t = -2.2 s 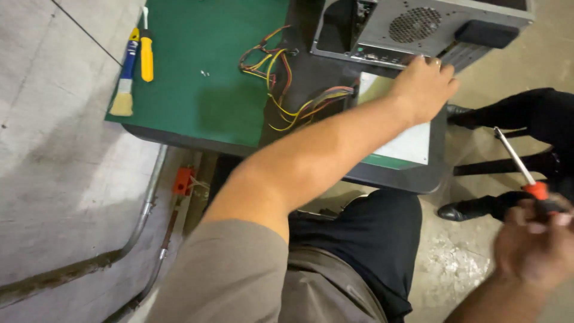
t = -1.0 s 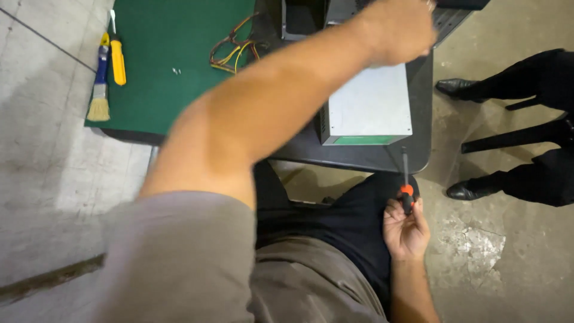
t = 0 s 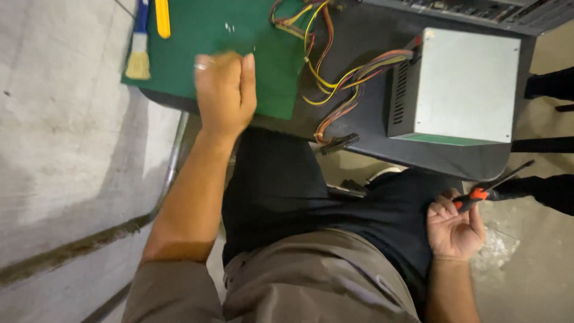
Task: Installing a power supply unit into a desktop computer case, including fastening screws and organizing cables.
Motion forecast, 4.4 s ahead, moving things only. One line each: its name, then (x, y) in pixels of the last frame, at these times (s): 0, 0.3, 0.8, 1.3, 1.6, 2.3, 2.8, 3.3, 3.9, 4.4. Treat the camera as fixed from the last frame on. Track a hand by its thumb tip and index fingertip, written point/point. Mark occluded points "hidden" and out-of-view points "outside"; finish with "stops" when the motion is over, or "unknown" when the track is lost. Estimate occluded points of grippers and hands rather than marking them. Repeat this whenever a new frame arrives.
orange and black screwdriver: (483, 192) (472, 188) (472, 189) (468, 188) (470, 188) (484, 192) (489, 198) stops
multicolored power supply cable bundle: (336, 85) (336, 85) (340, 87) (333, 94) (336, 97) (335, 98) (346, 95) stops
left hand: (250, 62)/(244, 81) (319, 172)/(318, 130) (313, 119)/(324, 104) (294, 107)/(317, 98) (296, 109)/(322, 106) (310, 125)/(326, 108) (347, 166)/(357, 147) (347, 171)/(362, 156) (345, 175)/(358, 153) (348, 174)/(359, 153)
right hand: (473, 206)/(466, 199) (466, 202)/(460, 190) (466, 203)/(461, 190) (464, 200)/(455, 190) (464, 201)/(454, 190) (468, 204)/(464, 195) stops

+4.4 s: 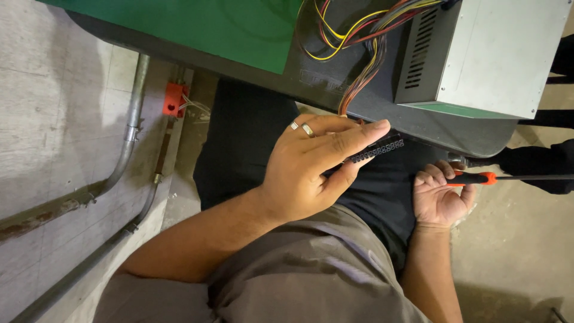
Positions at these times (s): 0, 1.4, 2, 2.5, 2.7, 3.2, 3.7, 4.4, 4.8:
orange and black screwdriver: (491, 179) (500, 172) outside outside (523, 60) (451, 47) (386, 35) stops
multicolored power supply cable bundle: (368, 45) outside outside outside outside outside outside outside outside
left hand: (360, 151)/(381, 126) outside outside outside outside outside outside outside outside
right hand: (469, 185)/(463, 170) (488, 175)/(476, 164) outside/(551, 149) (564, 113)/(521, 131) (510, 97)/(541, 63) (373, 40)/outside outside outside (482, 6)/outside

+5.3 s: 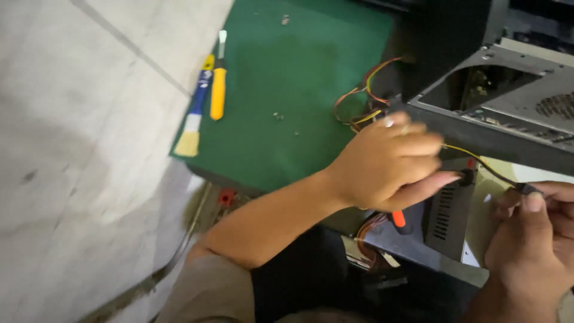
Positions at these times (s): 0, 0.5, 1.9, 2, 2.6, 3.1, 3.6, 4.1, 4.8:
orange and black screwdriver: (397, 216) (397, 216) (397, 216) (397, 216) (397, 216) (435, 204) (482, 156) (479, 148) (479, 148)
blue and yellow paintbrush: (197, 105) (197, 105) (224, 136) (284, 169) (513, 224) (364, 158) (373, 169) outside (556, 283)
multicolored power supply cable bundle: (372, 121) (421, 243) outside outside outside outside outside outside (521, 208)
left hand: (444, 180)/(424, 175) (309, 130)/(264, 114) (239, 175)/(229, 153) (293, 198)/(295, 183) (508, 262)/(480, 243) (368, 184)/(376, 193) (379, 198)/(384, 202) (475, 319)/(464, 286) (458, 219)/(446, 204)
right hand: (532, 198)/(531, 193) (525, 193)/(531, 195) (530, 218)/(533, 211) (555, 229)/(553, 222) (533, 253)/(540, 245) (458, 252)/(472, 233) (550, 180)/(544, 160) outside (564, 292)/(550, 276)

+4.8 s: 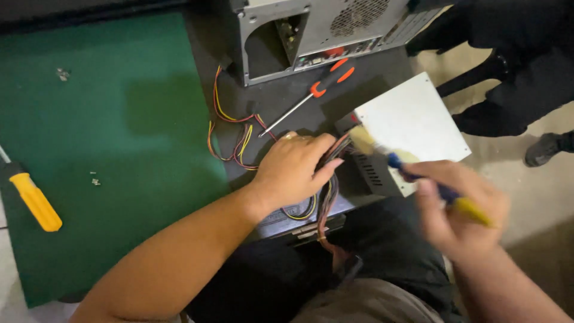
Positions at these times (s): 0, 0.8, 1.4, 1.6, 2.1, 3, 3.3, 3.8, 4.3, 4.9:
blue and yellow paintbrush: (414, 174) (412, 185) (419, 176) (423, 171) (393, 187) (388, 183) (384, 189) (411, 168) (401, 184) (383, 183)
multicolored power supply cable bundle: (327, 161) (320, 135) (326, 138) (323, 134) (313, 145) (299, 165) (305, 168) (291, 163) (285, 168) (281, 169)
left hand: (338, 162)/(324, 156) (330, 147)/(328, 153) (331, 159)/(324, 158) (335, 155)/(325, 157) (329, 146)/(330, 153) (330, 156)/(320, 157) (324, 160)/(325, 155) (321, 145)/(328, 143) (321, 142)/(332, 140) (324, 145)/(331, 139)
right hand: (418, 181)/(408, 172) (404, 193)/(399, 177) (407, 175)/(401, 161) (407, 172)/(409, 157) (386, 194)/(387, 179) (379, 189)/(377, 175) (376, 189)/(374, 177) (390, 165)/(392, 158) (380, 184)/(373, 177) (364, 189)/(357, 184)

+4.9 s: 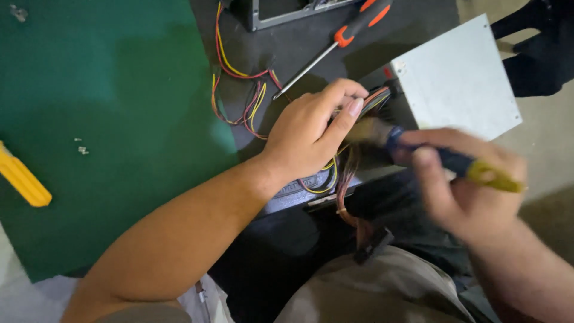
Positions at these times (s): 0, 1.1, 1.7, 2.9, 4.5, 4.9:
blue and yellow paintbrush: (430, 153) (417, 198) (392, 206) (482, 65) outside (283, 10)
multicolored power supply cable bundle: (343, 148) (338, 155) (319, 171) (318, 154) (271, 130) (272, 130)
left hand: (357, 105)/(363, 98) (364, 121)/(347, 118) (366, 119)/(348, 116) (321, 78)/(331, 80) outside outside
right hand: (406, 160)/(393, 154) (401, 203)/(387, 191) (385, 204)/(374, 193) (508, 71)/(486, 73) outside (283, 27)/(267, 8)

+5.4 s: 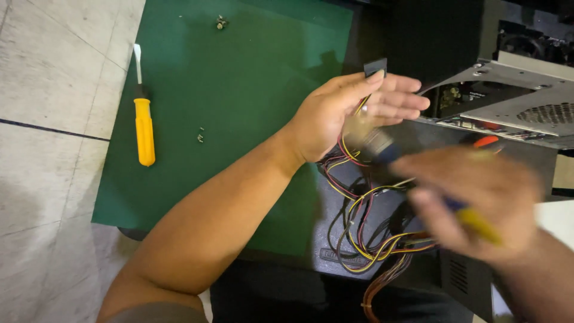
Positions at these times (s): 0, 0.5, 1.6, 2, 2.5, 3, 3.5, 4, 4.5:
blue and yellow paintbrush: (420, 179) (437, 187) (449, 173) (434, 164) (464, 170) (475, 195) (519, 156) (487, 180) (511, 165)
multicolored power supply cable bundle: (363, 211) (364, 215) (359, 217) (358, 216) (360, 219) (369, 223) (367, 221) (364, 220) (372, 223)
left hand: (381, 74)/(419, 87) (389, 87)/(424, 108) (378, 72)/(426, 94) (370, 70)/(425, 85) (371, 77)/(415, 77) (375, 113)/(408, 46) (380, 96)/(407, 43) (365, 92)/(404, 43) (369, 98)/(408, 46)
right hand: (418, 188)/(405, 167) (425, 189)/(405, 174) (444, 189)/(432, 157) (443, 182)/(426, 158) (456, 179)/(438, 153) (490, 210)/(463, 173) (521, 194)/(499, 151) (500, 181)/(475, 155) (482, 168)/(494, 144)

